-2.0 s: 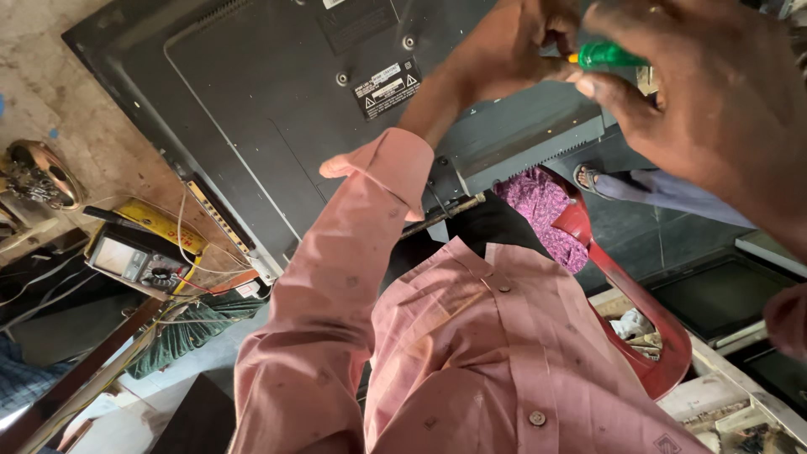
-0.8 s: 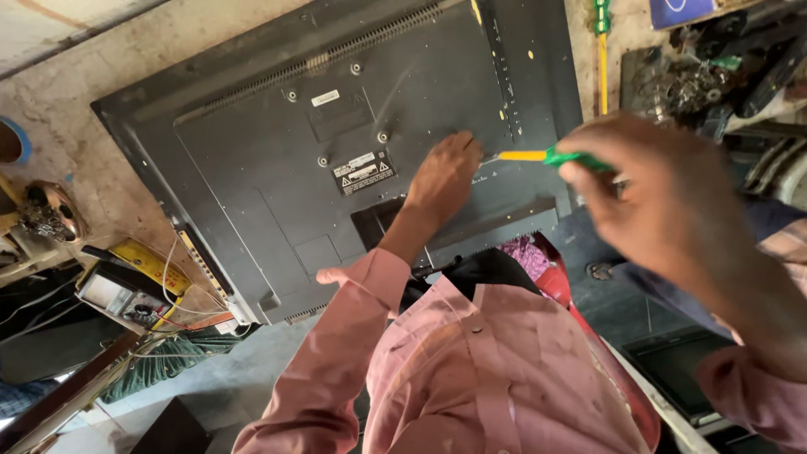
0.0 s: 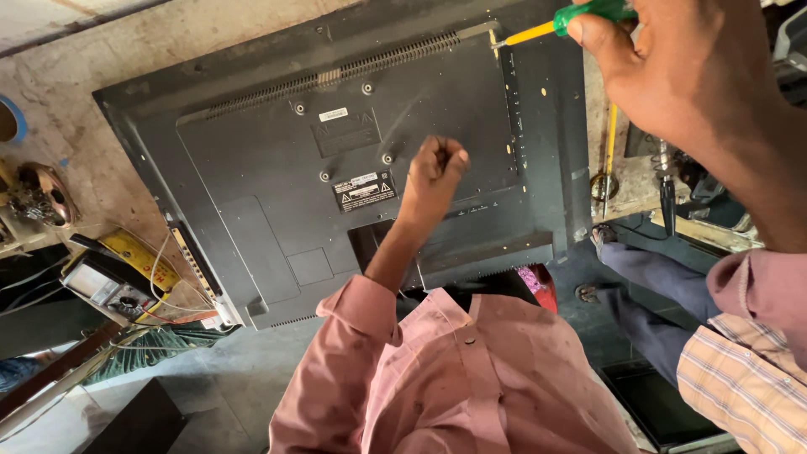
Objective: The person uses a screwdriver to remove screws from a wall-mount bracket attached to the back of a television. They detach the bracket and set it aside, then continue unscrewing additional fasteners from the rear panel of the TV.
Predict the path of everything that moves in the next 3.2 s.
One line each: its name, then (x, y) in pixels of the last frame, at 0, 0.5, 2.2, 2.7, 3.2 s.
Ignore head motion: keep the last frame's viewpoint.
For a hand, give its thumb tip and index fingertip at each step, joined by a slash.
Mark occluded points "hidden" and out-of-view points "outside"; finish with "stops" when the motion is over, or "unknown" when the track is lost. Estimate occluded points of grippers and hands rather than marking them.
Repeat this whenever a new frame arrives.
green-handled screwdriver with short yellow shaft: (559, 24) (543, 3) (548, 13) (532, 16) (517, 19)
left hand: (462, 154)/(460, 154) (507, 39)/(501, 11) unknown
right hand: (590, 40)/(641, 45) (600, 6)/(637, 13) (587, 44)/(560, 21) (594, 57)/(576, 41) (604, 55)/(594, 50)

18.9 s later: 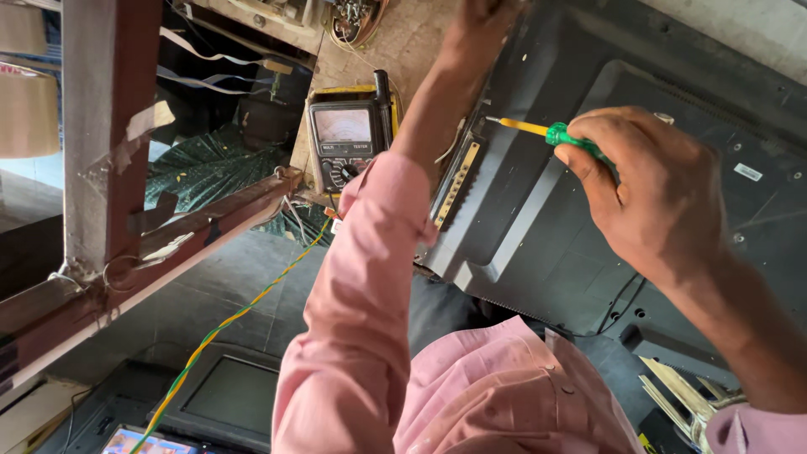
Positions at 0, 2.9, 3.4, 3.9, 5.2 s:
green-handled screwdriver with short yellow shaft: (552, 132) hidden hidden hidden outside

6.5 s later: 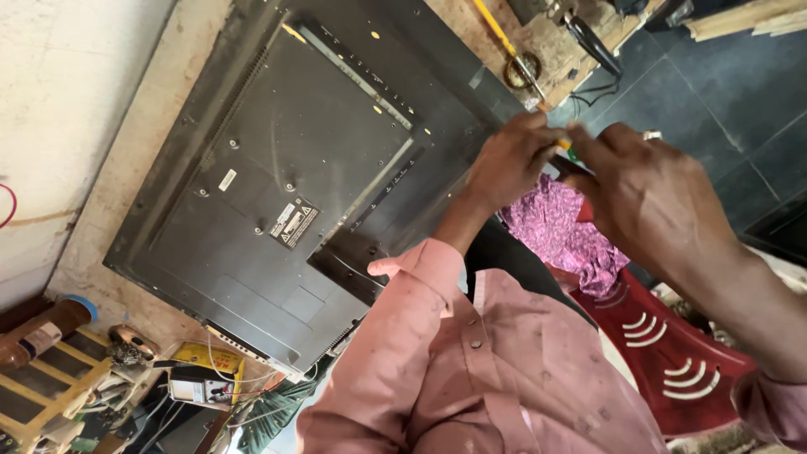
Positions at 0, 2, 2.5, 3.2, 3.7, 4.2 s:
green-handled screwdriver with short yellow shaft: (569, 149) (568, 111) (573, 121) (578, 134) (596, 158) (427, 315)
left hand: (556, 150)/(560, 137) (542, 143)/(545, 114) (537, 132)/(522, 114) (518, 137)/(527, 106) (496, 144)/(495, 123) (399, 259)/(401, 249)
right hand: (585, 179)/(583, 151) (592, 146)/(569, 123) unknown

